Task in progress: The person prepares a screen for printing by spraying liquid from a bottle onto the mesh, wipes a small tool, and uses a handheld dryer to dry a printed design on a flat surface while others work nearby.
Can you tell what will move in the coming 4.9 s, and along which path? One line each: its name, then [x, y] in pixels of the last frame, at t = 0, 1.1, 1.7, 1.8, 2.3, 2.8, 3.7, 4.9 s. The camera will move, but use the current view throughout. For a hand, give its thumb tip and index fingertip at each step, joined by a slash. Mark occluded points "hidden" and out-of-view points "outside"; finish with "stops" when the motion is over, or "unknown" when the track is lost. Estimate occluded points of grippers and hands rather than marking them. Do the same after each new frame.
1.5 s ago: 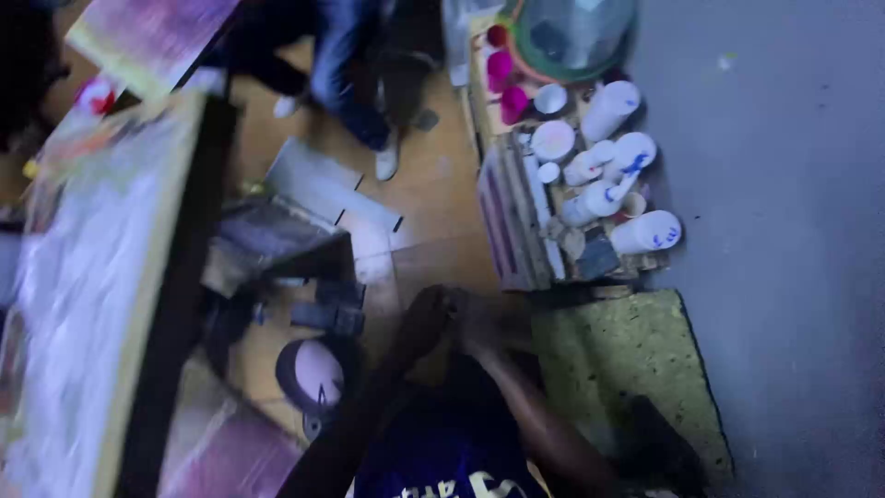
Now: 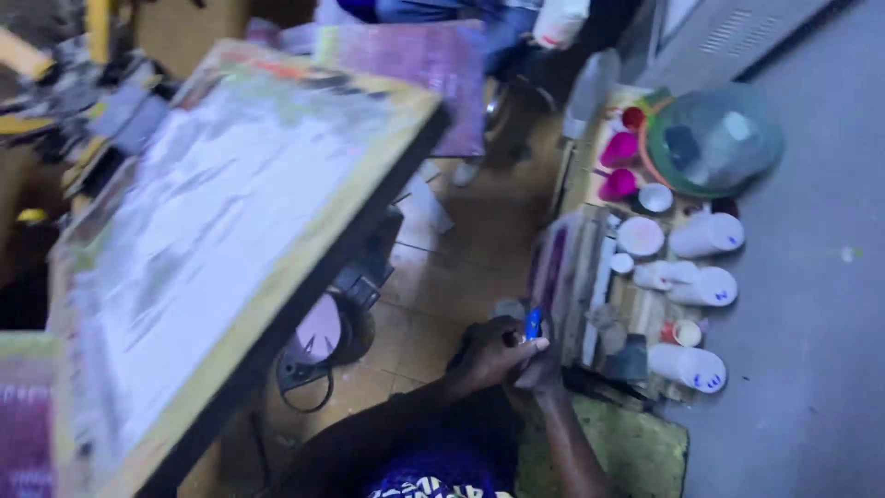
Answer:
white spray bottle with blue nozzle: [523, 329] outside outside outside outside [328, 468] [361, 448] [567, 342]
left hand: [541, 342]/[525, 340] outside outside/[261, 460] outside/[279, 474] outside/[282, 485] outside/[271, 472] outside/[304, 479] [614, 377]/[628, 357]
right hand: [554, 342]/[537, 334] outside [151, 413]/[220, 425] [183, 376]/[253, 409] outside/[149, 481] [113, 479]/[168, 479] outside/[249, 489] [600, 379]/[623, 358]

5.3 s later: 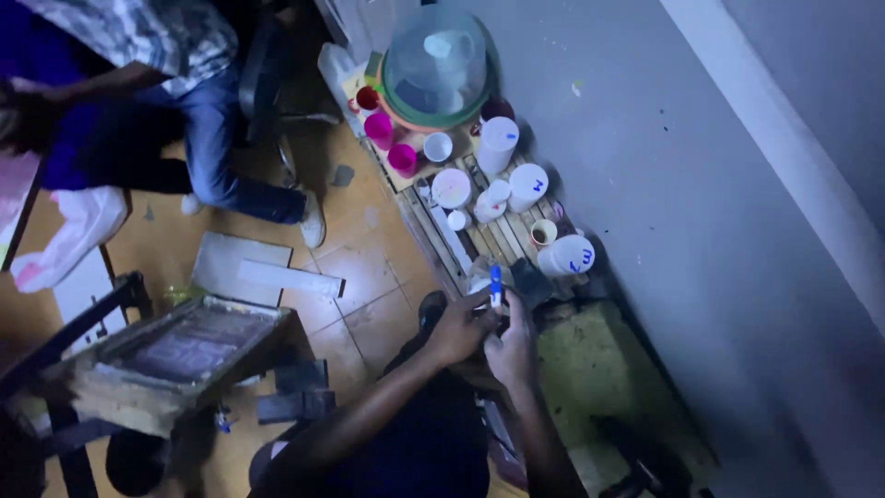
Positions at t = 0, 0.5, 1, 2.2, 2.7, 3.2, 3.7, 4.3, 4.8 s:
white spray bottle with blue nozzle: [487, 290] [506, 245] [517, 226] stops
left hand: [499, 309]/[501, 282] [518, 241]/[515, 225] [504, 257]/[514, 248] [368, 341]/[376, 333] [245, 461]/[249, 439] outside outside outside outside
right hand: [497, 313]/[503, 288] [501, 248]/[510, 230] [487, 268]/[505, 234] [365, 392]/[349, 371] outside outside outside outside outside

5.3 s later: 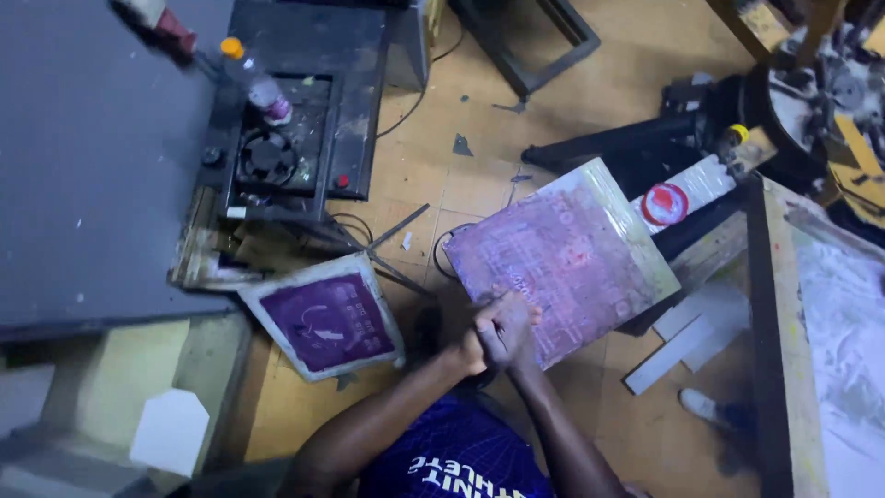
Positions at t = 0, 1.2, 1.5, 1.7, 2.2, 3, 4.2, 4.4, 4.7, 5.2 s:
wooden printing screen coated with white ink: [830, 353] [830, 353] outside outside [808, 455] [688, 343] [658, 340] [661, 333] [660, 331] [665, 337]
left hand: [505, 309]/[531, 306] [578, 303]/[580, 320] [639, 390]/[636, 404] [705, 497]/[699, 494] outside/[690, 482] [542, 313]/[540, 298] [605, 453]/[609, 414] [613, 458]/[613, 413] [606, 458]/[603, 412] [620, 467]/[618, 416]
right hand: [481, 316]/[477, 317] [582, 439]/[586, 413] outside outside outside/[644, 489] outside outside outside outside outside

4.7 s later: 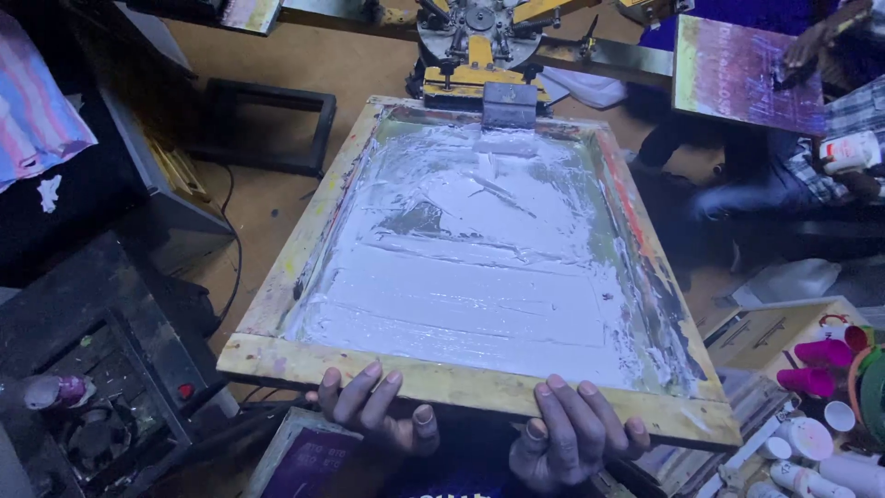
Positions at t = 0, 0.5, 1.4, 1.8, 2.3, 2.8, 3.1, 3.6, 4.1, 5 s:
wooden printing screen coated with white ink: [480, 260] [485, 261] [487, 258] [489, 241] [504, 252] [509, 265] [522, 265] [643, 285] hidden hidden
left hand: [422, 411]/[394, 383] [427, 410]/[403, 377] [428, 403]/[404, 371] [404, 379]/[386, 348] [424, 398]/[400, 367] [531, 455]/[528, 433] [522, 448]/[530, 410] [616, 463]/[639, 470] outside outside
right hand: [541, 426]/[540, 389] [545, 420]/[545, 388] [544, 418]/[547, 385] [531, 401]/[537, 368] [556, 453]/[516, 418] [552, 479]/[514, 439] [555, 449]/[555, 420] [655, 497]/[671, 461] outside outside

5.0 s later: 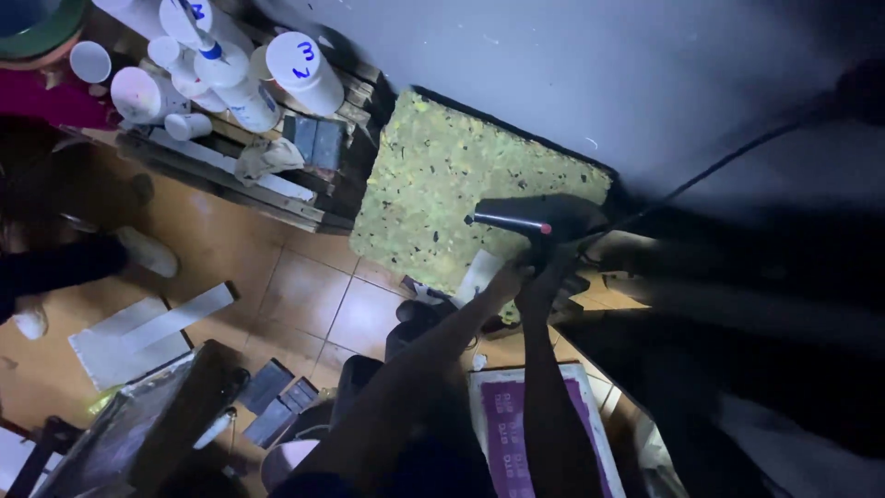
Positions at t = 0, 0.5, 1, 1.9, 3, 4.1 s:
black hair dryer: [546, 224] [488, 279] [360, 336] outside outside outside
left hand: [534, 265]/[538, 255] [498, 316]/[489, 296] [359, 364]/[359, 361] outside outside outside
right hand: [521, 258]/[533, 261] [461, 293]/[472, 292] [419, 318]/[423, 316] outside outside outside

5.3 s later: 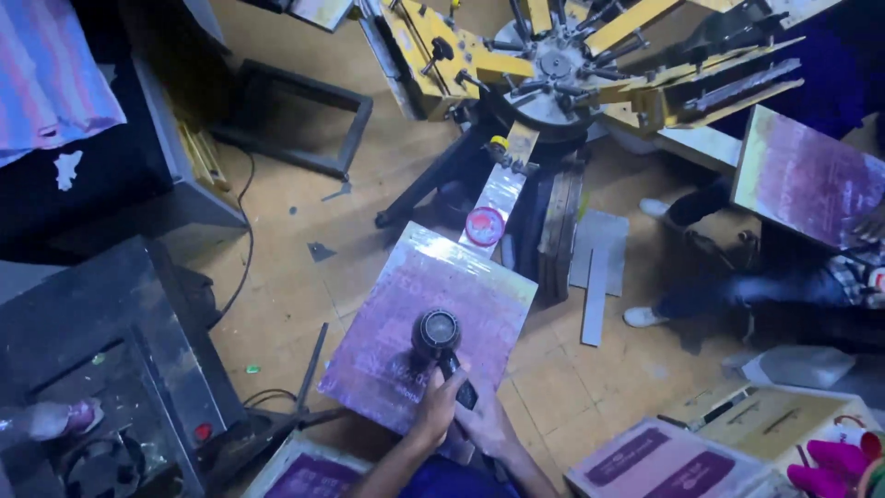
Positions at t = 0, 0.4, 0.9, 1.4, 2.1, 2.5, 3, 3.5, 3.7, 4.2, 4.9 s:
black hair dryer: [438, 340] [446, 340] [429, 351] [422, 356] [417, 355] [408, 360] [401, 371] [394, 390] [381, 394] [342, 388] [300, 362]
left hand: [465, 365]/[467, 360] [472, 365]/[473, 362] [460, 377]/[457, 384] [451, 383]/[449, 388] [444, 383]/[443, 383] [437, 389]/[437, 396] [428, 400]/[426, 409] [422, 420]/[424, 426] [411, 424]/[414, 425] [378, 409]/[383, 401] [342, 374]/[343, 371]
right hand: [447, 395]/[446, 376] [454, 397]/[457, 363] [440, 412]/[439, 384] [433, 417]/[431, 386] [426, 417]/[430, 384] [418, 424]/[419, 386] [408, 436]/[413, 396] [401, 455]/[407, 416] [391, 459]/[393, 424] [358, 455]/[357, 421] [320, 430]/[319, 407]

